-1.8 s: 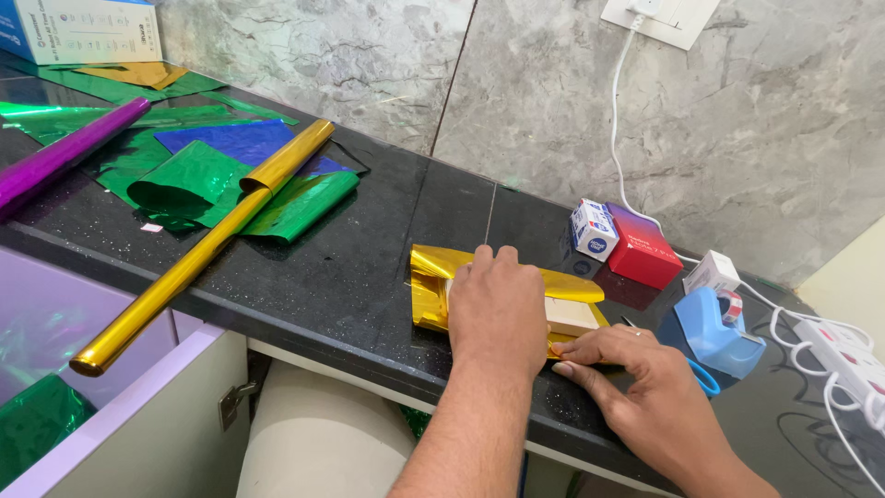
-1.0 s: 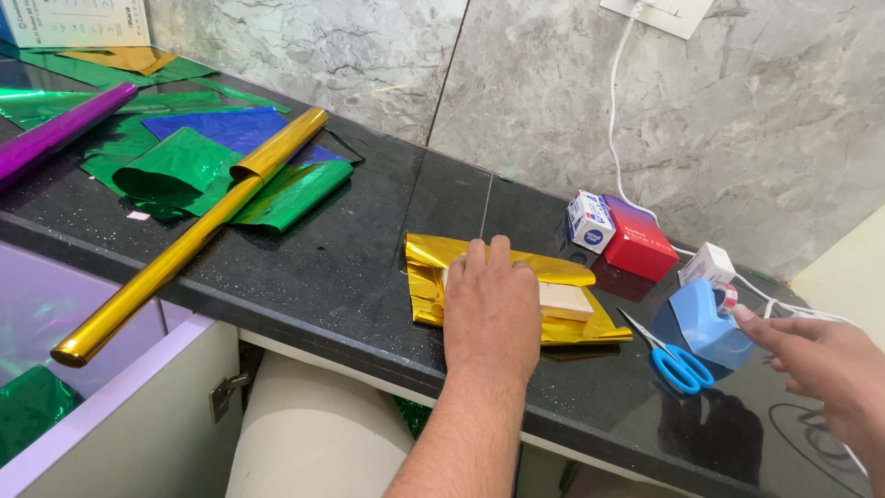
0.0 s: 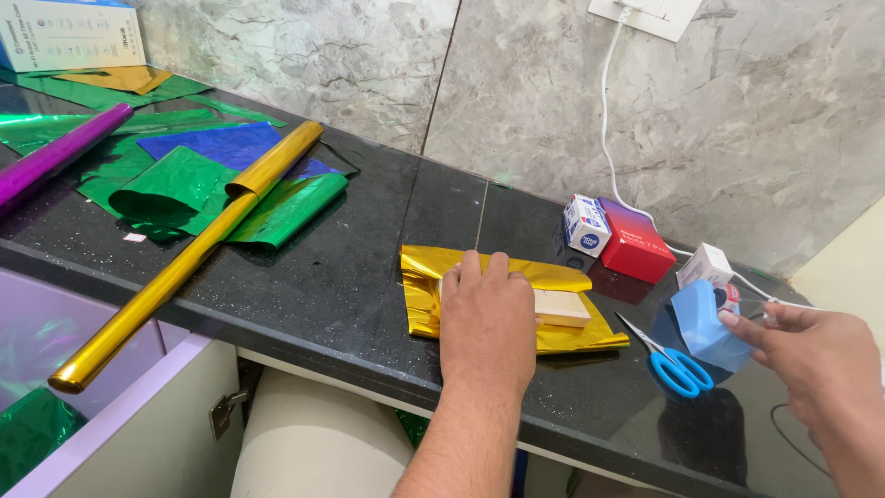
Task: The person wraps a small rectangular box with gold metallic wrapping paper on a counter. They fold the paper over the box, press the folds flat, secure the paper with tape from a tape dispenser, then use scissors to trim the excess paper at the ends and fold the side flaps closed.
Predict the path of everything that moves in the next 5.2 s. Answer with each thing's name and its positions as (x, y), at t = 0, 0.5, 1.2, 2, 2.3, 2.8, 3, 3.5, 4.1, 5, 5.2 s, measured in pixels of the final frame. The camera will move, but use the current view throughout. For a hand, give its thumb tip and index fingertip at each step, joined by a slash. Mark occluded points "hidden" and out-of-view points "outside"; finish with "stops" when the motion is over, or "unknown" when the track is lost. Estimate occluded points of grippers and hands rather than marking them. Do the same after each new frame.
left hand: (523, 321)/(508, 294) (521, 321)/(508, 293) (524, 321)/(507, 296) (524, 320)/(508, 293) (523, 322)/(507, 294) (525, 320)/(509, 292) (522, 323)/(507, 292) (514, 324)/(508, 301) (513, 315)/(509, 273) (517, 304)/(507, 278) (517, 305)/(505, 282)
right hand: (725, 319)/(760, 320) (790, 297)/(772, 307) (770, 307)/(767, 318) (774, 321)/(793, 313) (776, 337)/(805, 328) (767, 355)/(805, 348) (759, 354)/(798, 352) (746, 345)/(756, 340) (547, 274)/(554, 258) (535, 275)/(547, 254) (534, 274)/(540, 261)

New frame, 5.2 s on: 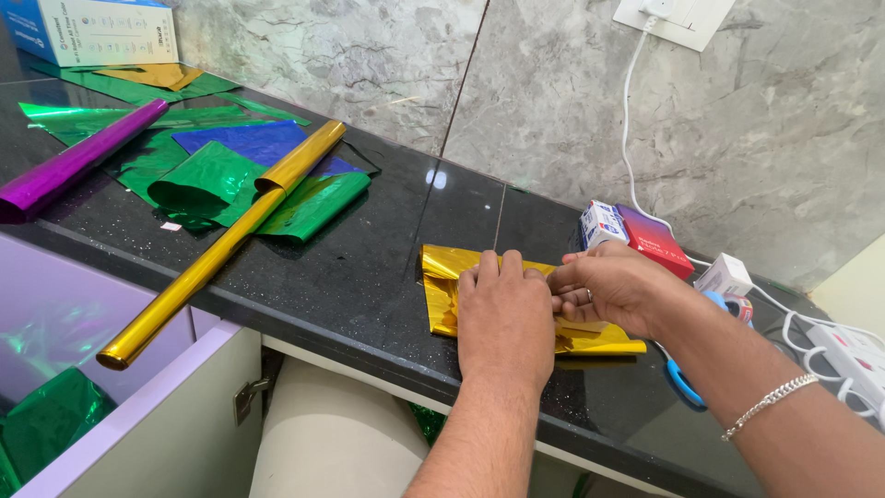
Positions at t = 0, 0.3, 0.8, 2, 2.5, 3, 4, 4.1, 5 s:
gold wrapping paper sheet: (445, 284) (448, 284) (450, 283) (447, 286) (446, 287) (447, 286) (447, 286) (446, 288) (482, 273)
small beige rectangular box: (567, 322) (571, 328) hidden (566, 312) (564, 314) (565, 313) (566, 313) (566, 315) (479, 296)
left hand: (536, 309)/(525, 286) (537, 318)/(531, 289) (549, 313)/(542, 290) (532, 328)/(530, 312) (532, 322)/(533, 307) (532, 330)/(529, 313) (530, 328)/(530, 306) (528, 335)/(531, 302) (564, 322)/(552, 289)
right hand: (553, 279)/(559, 268) (552, 275)/(548, 282) (565, 301)/(563, 300) (759, 346)/(760, 356) (788, 333)/(786, 348) (802, 353)/(818, 349) (795, 371)/(793, 370) (793, 353)/(801, 348) (587, 330)/(607, 255)

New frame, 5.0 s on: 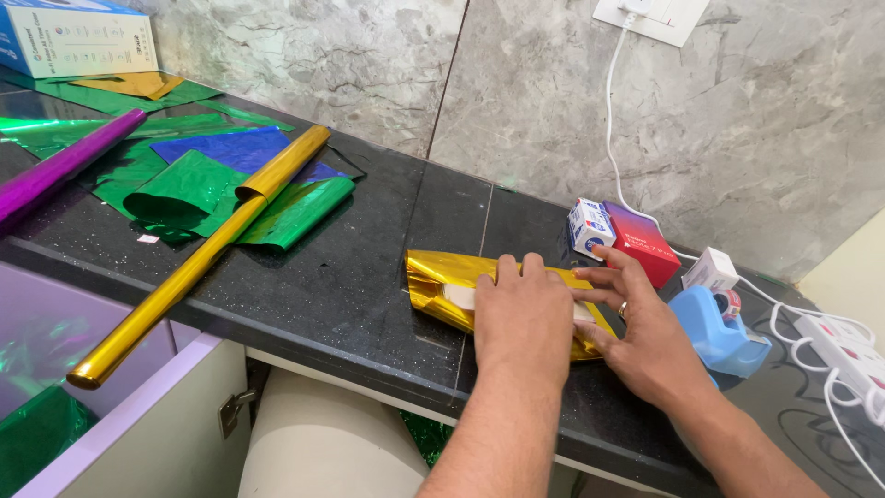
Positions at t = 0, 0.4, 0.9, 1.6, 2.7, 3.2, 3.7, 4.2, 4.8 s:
piece of clear tape: hidden hidden (589, 316) (594, 272) (583, 285) hidden hidden hidden hidden
left hand: (552, 320)/(540, 287) (567, 323)/(560, 296) (570, 323)/(564, 302) (559, 320)/(561, 283) (559, 319)/(557, 303) (559, 320)/(556, 300) (540, 326)/(545, 300) (539, 321)/(545, 284) (533, 324)/(535, 299)
right hand: (576, 328)/(593, 252) (577, 330)/(600, 255) (574, 331)/(600, 257) (601, 285)/(616, 263) (588, 282)/(586, 284) (592, 280)/(592, 276) (620, 319)/(633, 303) (651, 343)/(657, 321) (703, 316)/(710, 332)

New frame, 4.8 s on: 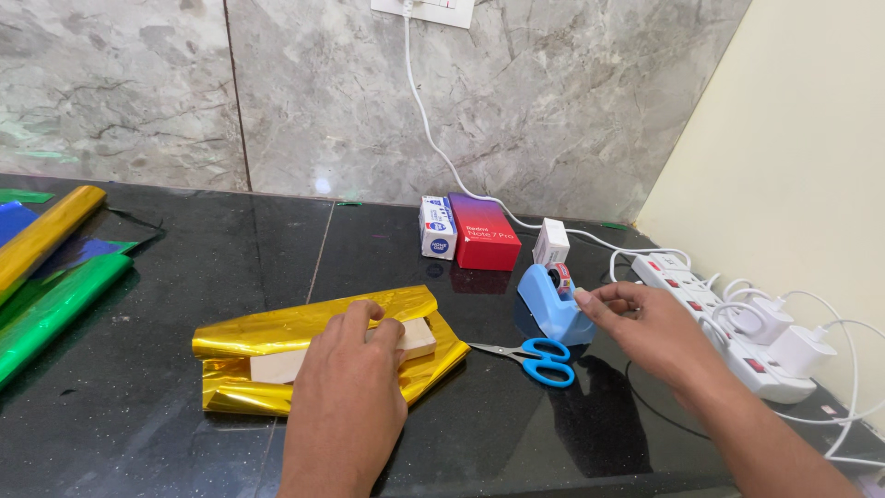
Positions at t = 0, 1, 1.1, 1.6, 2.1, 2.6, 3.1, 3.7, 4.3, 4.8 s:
gold wrapping paper sheet: (307, 332) (328, 319) (329, 317) (326, 315) (329, 313) (336, 311) (413, 300) (397, 304) (395, 305) (423, 291)
small beige rectangular box: (297, 365) (318, 351) (319, 350) (322, 345) (327, 342) (332, 341) (414, 330) (411, 334) (410, 336) (429, 318)
left hand: (395, 362)/(396, 330) (422, 347)/(418, 317) (421, 345)/(419, 319) (420, 351)/(419, 317) (426, 344)/(419, 321) (426, 343)/(422, 330) (396, 336)/(390, 316) (396, 339)/(384, 323) (399, 341)/(386, 324) (416, 335)/(402, 318)
right hand: (576, 298)/(590, 308) (628, 294)/(620, 299) (627, 297)/(620, 303) (641, 313)/(640, 304) (642, 310)/(640, 304) (638, 303)/(634, 303) (640, 305)/(645, 295) (634, 296)/(635, 289) (624, 314)/(638, 302) (455, 320)/(485, 246)

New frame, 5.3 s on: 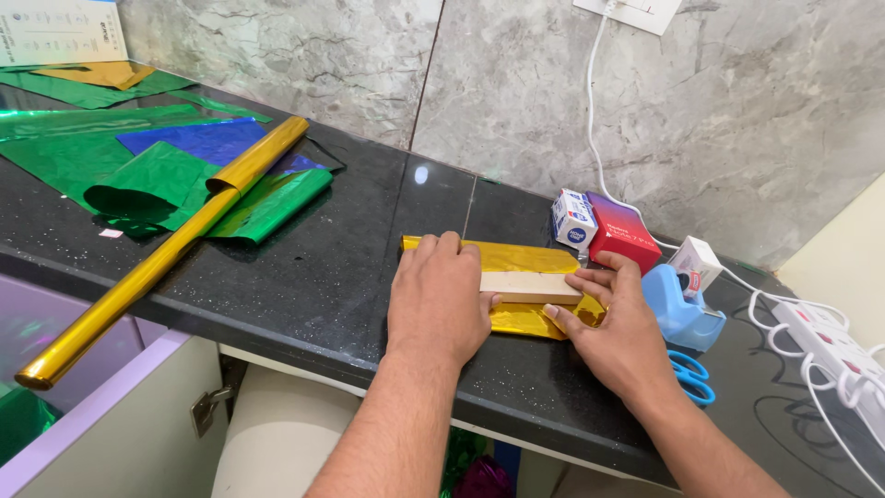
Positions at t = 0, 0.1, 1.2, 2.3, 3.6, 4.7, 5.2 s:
gold wrapping paper sheet: (502, 260) (499, 259) (497, 259) (491, 255) (504, 263) (507, 278) (513, 300)
small beige rectangular box: (512, 286) (507, 286) (502, 286) (485, 279) (515, 288) (525, 288) (533, 283)
piece of clear tape: (582, 259) (582, 259) (551, 270) hidden hidden hidden hidden
left hand: (490, 299)/(468, 265) (486, 299)/(460, 266) (487, 303)/(446, 251) (478, 305)/(460, 270) (491, 274)/(462, 240) (479, 258)/(458, 266) (498, 262)/(478, 283)
right hand: (549, 310)/(598, 260) (550, 310)/(598, 260) (568, 281)/(587, 257) (506, 275)/(499, 270) (505, 341)/(514, 329) (557, 293)/(566, 307) (563, 293)/(565, 275)

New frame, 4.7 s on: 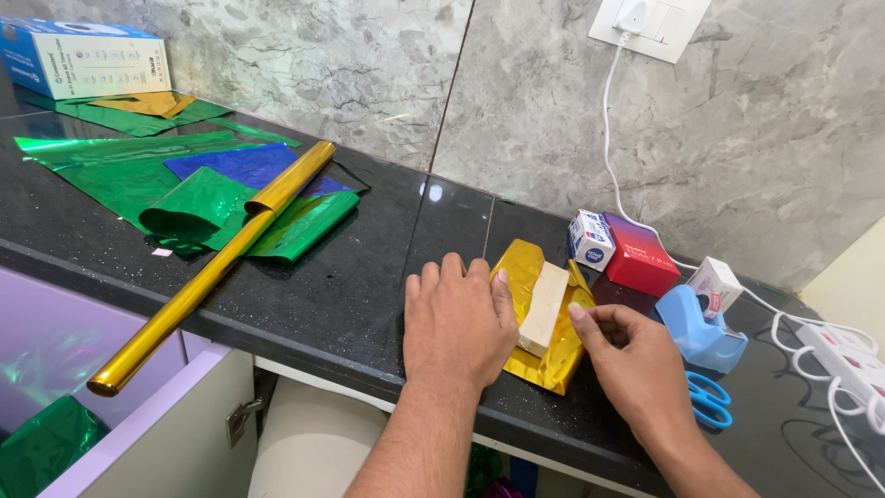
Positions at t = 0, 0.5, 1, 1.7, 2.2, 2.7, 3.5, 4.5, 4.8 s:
gold wrapping paper sheet: (526, 297) (532, 319) (533, 287) (542, 310) (541, 325) (529, 326) (530, 324) (544, 324) (530, 322)
small beige rectangular box: (543, 307) (551, 302) (523, 268) hidden hidden hidden hidden hidden hidden
left hand: (499, 277)/(478, 285) (518, 281)/(498, 301) (537, 349)/(545, 327) (555, 335)/(524, 263) (520, 301)/(492, 295) (476, 281)/(455, 261) (468, 294)/(474, 253) (525, 315)/(498, 307) (503, 300)/(491, 287)
right hand: (575, 312)/(585, 326) (581, 312)/(583, 294) (550, 313)/(567, 283) (578, 349)/(561, 286) (587, 362)/(556, 296) (589, 372)/(552, 331) (588, 373)/(553, 316) (560, 359)/(549, 293) (544, 330)/(547, 301)

